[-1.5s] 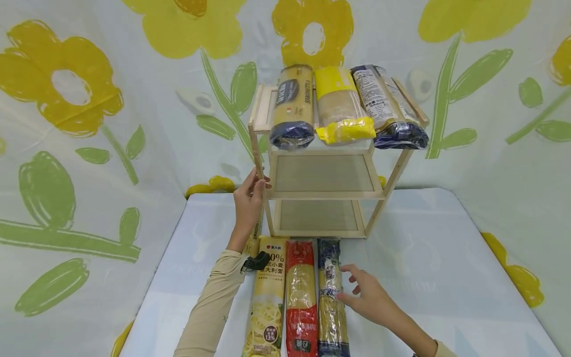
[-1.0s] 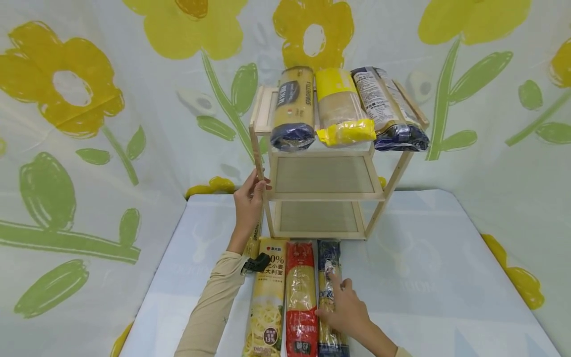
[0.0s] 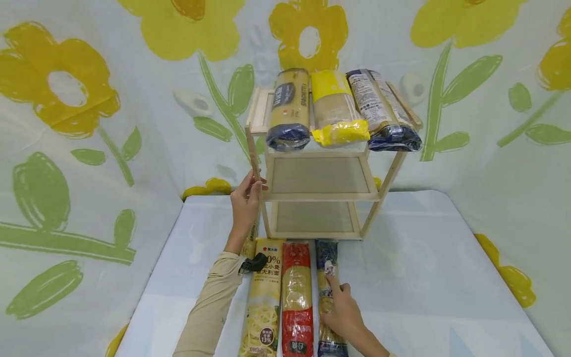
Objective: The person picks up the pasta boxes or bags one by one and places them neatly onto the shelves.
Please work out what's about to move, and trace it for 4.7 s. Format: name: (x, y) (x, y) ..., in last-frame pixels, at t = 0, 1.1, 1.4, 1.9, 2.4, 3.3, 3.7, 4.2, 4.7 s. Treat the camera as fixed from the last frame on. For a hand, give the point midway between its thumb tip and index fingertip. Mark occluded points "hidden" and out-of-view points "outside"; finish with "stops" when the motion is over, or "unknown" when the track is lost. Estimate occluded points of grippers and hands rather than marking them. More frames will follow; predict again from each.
clear and navy spaghetti bag: (330, 297) (339, 293) (345, 289) (354, 282) (365, 278) (372, 241) (371, 217) (362, 186) (357, 168)
right hand: (322, 296) (332, 296) (339, 289) (348, 283) (358, 279) (368, 241) (368, 215) (359, 185) (353, 168)

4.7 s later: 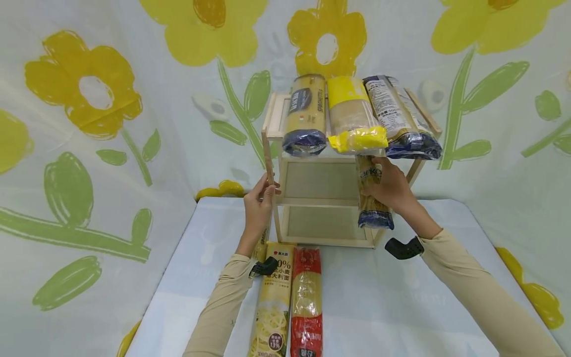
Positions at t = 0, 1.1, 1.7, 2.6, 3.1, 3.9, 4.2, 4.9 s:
left hand: (271, 178) (271, 178) (271, 180) (296, 275) (314, 312) (318, 313) (310, 310) (309, 313)
right hand: (368, 174) (368, 180) (397, 188) (410, 165) stops

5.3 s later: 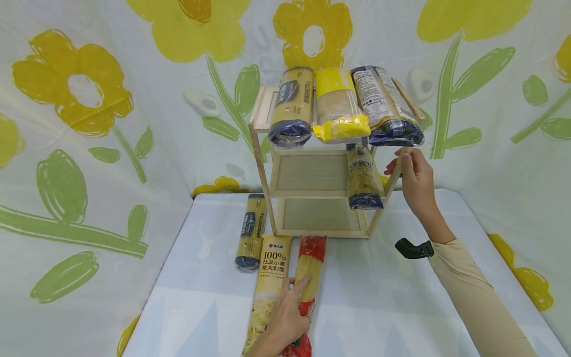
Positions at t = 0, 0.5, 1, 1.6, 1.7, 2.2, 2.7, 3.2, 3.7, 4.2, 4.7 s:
red spaghetti bag: (305, 295) (307, 290) (308, 280) (309, 260) (310, 254) (313, 226) (318, 207) (320, 185) (326, 173) (330, 164) (334, 168)
left hand: (304, 299) (306, 295) (308, 285) (310, 261) (310, 256) (313, 228) (317, 207) (320, 182) (326, 171) (330, 165) (333, 171)

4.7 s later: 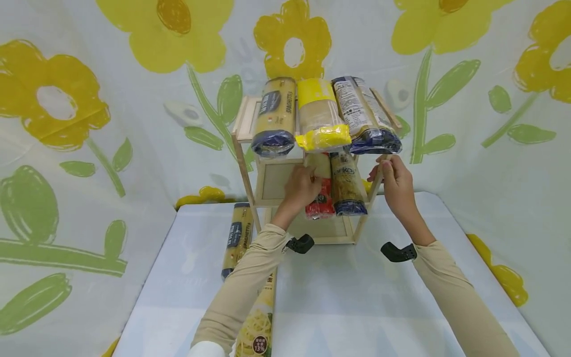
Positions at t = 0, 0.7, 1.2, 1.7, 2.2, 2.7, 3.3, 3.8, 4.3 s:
left hand: (317, 178) (312, 178) (302, 184) (294, 196) (279, 216) (267, 243) (262, 273) (262, 298) (269, 303)

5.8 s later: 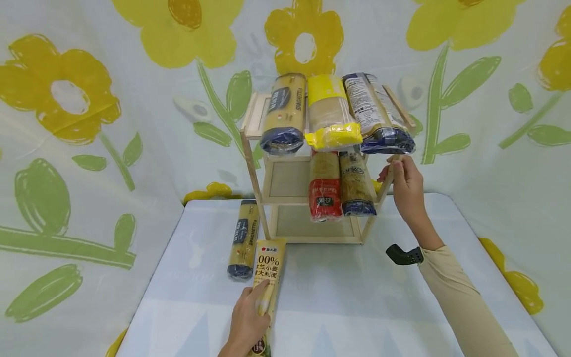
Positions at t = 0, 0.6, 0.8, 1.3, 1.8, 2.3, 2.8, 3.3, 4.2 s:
yellow 100% pasta bag: (262, 298) (266, 291) (266, 288) (265, 281) (268, 278) (267, 265) (273, 237) (277, 209) (288, 179)
left hand: (265, 301) (268, 293) (268, 290) (267, 282) (269, 276) (268, 262) (275, 233) (280, 205) (292, 176)

